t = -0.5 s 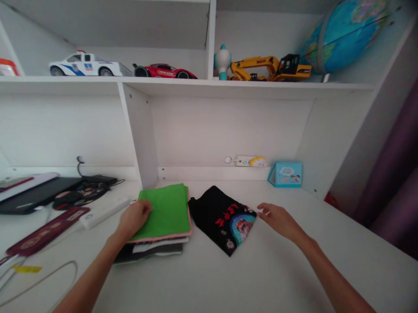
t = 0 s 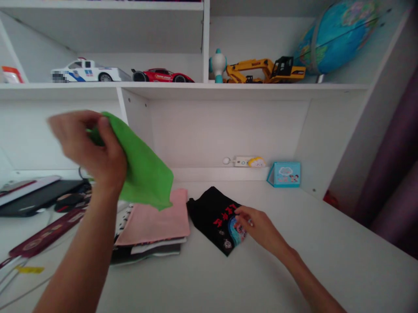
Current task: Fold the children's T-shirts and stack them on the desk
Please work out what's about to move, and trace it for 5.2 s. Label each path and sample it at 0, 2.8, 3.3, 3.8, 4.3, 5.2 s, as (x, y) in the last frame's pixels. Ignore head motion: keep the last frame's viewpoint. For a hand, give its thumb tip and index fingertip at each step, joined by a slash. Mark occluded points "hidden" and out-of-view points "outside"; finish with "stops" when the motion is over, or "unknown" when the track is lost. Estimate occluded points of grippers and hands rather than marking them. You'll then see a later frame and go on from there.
black printed T-shirt: (217, 217) (235, 210) (246, 239) (255, 263) (257, 256) (251, 258)

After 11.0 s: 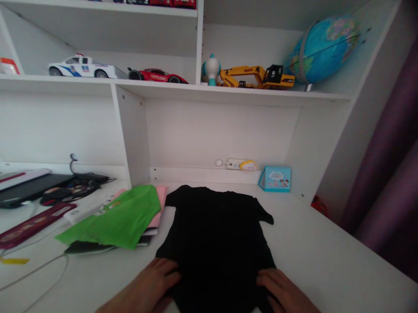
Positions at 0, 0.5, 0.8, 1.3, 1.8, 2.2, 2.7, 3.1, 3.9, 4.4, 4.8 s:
black printed T-shirt: (217, 245) (218, 235) (223, 239) (224, 228) (224, 233) (226, 236) (226, 236) (225, 229) (221, 233) stops
left hand: (169, 298)/(187, 282) (176, 280)/(186, 269) (207, 217)/(203, 205) (209, 213)/(206, 201) unknown
right hand: (265, 298)/(253, 287) (269, 253)/(262, 246) (242, 223)/(243, 211) (242, 245)/(238, 226) (295, 259)/(297, 267) (309, 271)/(308, 266) (251, 198)/(251, 197) (259, 188)/(262, 184) unknown

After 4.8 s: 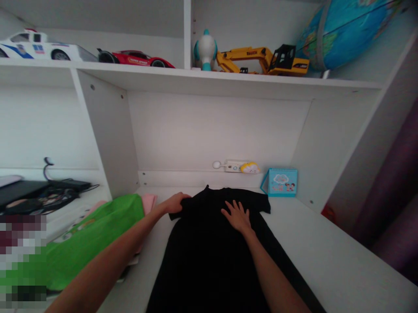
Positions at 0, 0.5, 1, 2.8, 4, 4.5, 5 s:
black printed T-shirt: (221, 250) (221, 248) (220, 245) (222, 264) stops
left hand: (180, 209)/(192, 198) (193, 224)/(195, 217) (171, 188)/(169, 179) unknown

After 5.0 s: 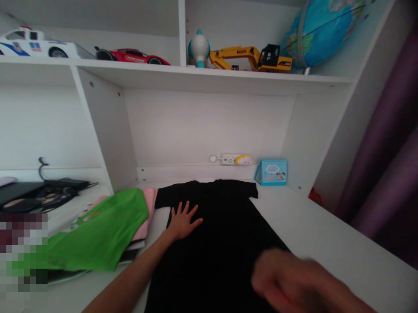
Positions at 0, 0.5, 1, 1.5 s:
black printed T-shirt: (219, 243) (219, 243) (221, 237) (222, 235)
right hand: (246, 253)/(233, 245) (252, 225)/(257, 213) (256, 227)/(260, 215) (256, 226)/(259, 215)

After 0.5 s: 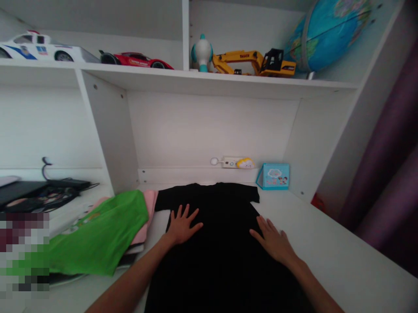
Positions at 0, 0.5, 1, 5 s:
black printed T-shirt: (219, 246) (221, 243) (222, 240) (235, 239)

